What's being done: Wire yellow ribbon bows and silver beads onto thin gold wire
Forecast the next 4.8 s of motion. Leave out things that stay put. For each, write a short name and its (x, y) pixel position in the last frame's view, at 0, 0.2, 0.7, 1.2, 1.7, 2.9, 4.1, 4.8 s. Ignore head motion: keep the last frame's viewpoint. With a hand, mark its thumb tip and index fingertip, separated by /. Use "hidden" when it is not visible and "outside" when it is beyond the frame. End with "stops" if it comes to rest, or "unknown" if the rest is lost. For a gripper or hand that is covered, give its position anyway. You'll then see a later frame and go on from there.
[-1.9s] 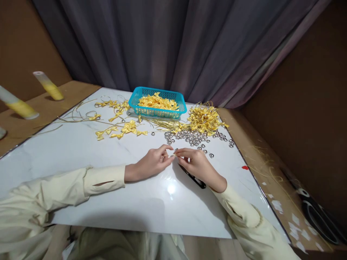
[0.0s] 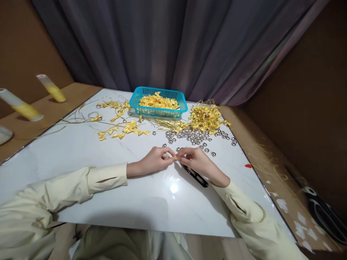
left hand: (173, 159)/(174, 160) (175, 158)/(174, 160) (174, 162)/(175, 163) (175, 161)/(175, 162) (174, 161)/(175, 163) (175, 156)/(176, 159) (177, 158)/(179, 154) (173, 150)/(169, 145)
right hand: (180, 159)/(177, 161) (179, 160)/(177, 162) (181, 165)/(178, 168) (181, 162)/(179, 165) (181, 162)/(178, 166) (179, 156)/(179, 157) (181, 166)/(180, 158) (180, 158)/(176, 161)

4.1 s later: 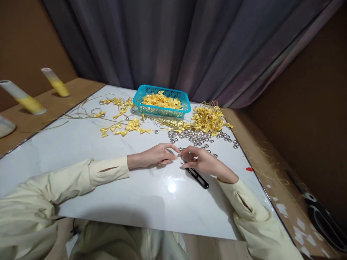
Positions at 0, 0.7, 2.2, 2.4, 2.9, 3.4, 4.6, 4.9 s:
left hand: (179, 158)/(181, 154) (175, 150)/(171, 145) (174, 177)/(180, 178) (171, 200)/(184, 204) (171, 191)/(180, 194) (172, 172)/(174, 181) (125, 135)/(128, 130) (105, 121)/(103, 126)
right hand: (182, 166)/(182, 158) (182, 158)/(177, 161) (187, 144)/(178, 151) (167, 158)/(158, 168) (172, 157)/(170, 156) (178, 146)/(164, 158) (183, 142)/(183, 143) (183, 142)/(183, 147)

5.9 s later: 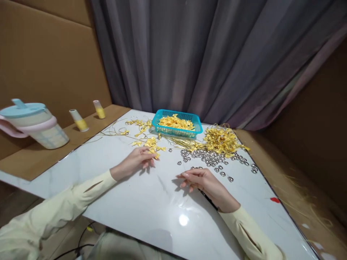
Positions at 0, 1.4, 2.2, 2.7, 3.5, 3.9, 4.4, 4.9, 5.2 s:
yellow ribbon bow: (156, 155) (181, 169) (182, 170) (182, 171) (181, 169) (181, 171) (181, 169) (183, 170) (185, 171)
left hand: (158, 154)/(155, 157) (181, 168)/(178, 177) (181, 169)/(177, 178) (181, 169)/(176, 178) (181, 171)/(177, 179) (179, 176)/(175, 183) (179, 171)/(174, 180) (180, 173)/(175, 182) (183, 173)/(179, 180)
right hand: (184, 173)/(179, 177) (183, 177)/(183, 188) (184, 180)/(191, 195) (184, 180)/(192, 196) (182, 179)/(188, 195) (183, 179)/(189, 195) (183, 177)/(187, 189) (183, 177)/(188, 183) (188, 172)/(194, 166)

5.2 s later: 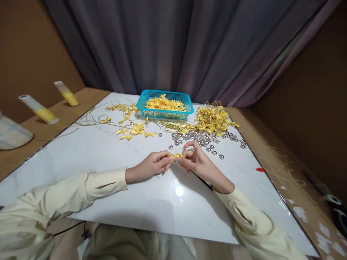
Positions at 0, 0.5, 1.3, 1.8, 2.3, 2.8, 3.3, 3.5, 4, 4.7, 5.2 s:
yellow ribbon bow: (175, 156) (175, 157) (175, 169) (175, 170) (176, 172) (176, 171) (176, 165) (178, 169) (178, 181) (175, 172) (177, 174)
thin gold wire: (176, 160) (174, 153) (173, 157) (172, 159) hidden hidden hidden hidden (185, 163) (187, 160) (186, 166)
left hand: (173, 158)/(170, 165) (174, 156)/(174, 166) (176, 169)/(177, 174) (178, 169)/(177, 175) (176, 172)/(178, 178) (176, 169)/(178, 179) (176, 163)/(178, 167) (176, 167)/(179, 167) (176, 181)/(173, 183) (177, 173)/(171, 175) (178, 176)/(172, 178)
right hand: (178, 156)/(185, 149) (178, 163)/(176, 158) (175, 162)/(176, 148) (177, 157)/(181, 147) (170, 163)/(179, 173) (172, 159)/(183, 171) (173, 156)/(182, 168) (173, 157)/(184, 168) (194, 140)/(199, 154) (201, 137)/(195, 141) (193, 155)/(195, 156)

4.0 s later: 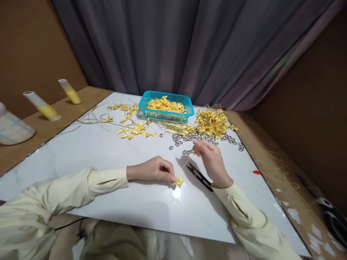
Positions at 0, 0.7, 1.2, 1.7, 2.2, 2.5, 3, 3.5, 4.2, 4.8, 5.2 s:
yellow ribbon bow: (178, 181) (175, 172) (177, 174) (177, 175) (177, 175) (177, 175) (177, 176) (177, 175) (178, 169) (176, 154) (176, 148)
thin gold wire: (186, 163) (188, 161) (186, 166) (185, 167) (186, 165) (185, 165) (187, 159) (187, 156) (197, 151) (195, 162) (178, 156)
silver bead: (188, 152) (188, 152) (188, 152) (188, 152) (188, 152) (188, 152) (188, 152) (188, 150) (207, 141) (189, 161) (177, 156)
left hand: (176, 180)/(173, 183) (177, 172)/(171, 175) (178, 176)/(172, 177) (179, 177)/(172, 180) (179, 178)/(171, 180) (178, 178)/(171, 179) (179, 178)/(171, 180) (179, 178)/(171, 180) (179, 170)/(176, 172) (175, 155)/(175, 158) (173, 151)/(173, 152)
right hand: (195, 141)/(199, 154) (202, 139)/(195, 142) (193, 156)/(195, 157) (194, 159)/(195, 162) (193, 157)/(193, 151) (191, 157)/(191, 150) (186, 153)/(191, 153) (189, 148)/(193, 146) (216, 137)/(212, 134) (214, 157)/(212, 160) (182, 158)/(179, 160)

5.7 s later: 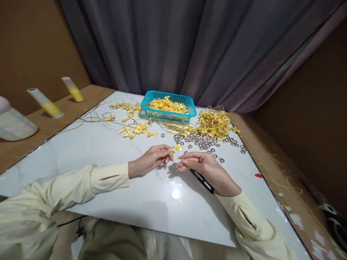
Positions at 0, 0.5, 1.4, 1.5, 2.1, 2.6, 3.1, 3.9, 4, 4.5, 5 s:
yellow ribbon bow: (176, 148) (177, 150) (177, 150) (177, 151) (177, 151) (177, 155) (175, 158) (176, 152) (176, 152) (176, 155) (176, 157)
thin gold wire: (175, 161) (176, 163) (175, 165) (175, 166) (175, 166) (175, 169) (177, 167) (178, 161) (178, 160) (181, 161) (179, 163)
silver bead: (175, 165) (174, 170) (176, 171) (176, 172) (178, 172) (179, 175) (178, 177) (182, 176) stops
left hand: (174, 151)/(171, 155) (174, 152)/(172, 156) (174, 153)/(172, 157) (175, 153)/(172, 157) (175, 153)/(173, 158) (174, 156)/(175, 160) (173, 160)/(174, 165) (176, 154)/(174, 161) (175, 153)/(173, 160) (174, 159)/(174, 163) (171, 164)/(176, 165)
right hand: (183, 160)/(179, 160) (180, 157)/(178, 162) (180, 158)/(178, 165) (180, 158)/(179, 166) (179, 158)/(179, 165) (179, 160)/(179, 168) (178, 162)/(179, 173) (179, 157)/(179, 160) (180, 156)/(180, 156) (181, 159)/(189, 157) (180, 162)/(190, 162)

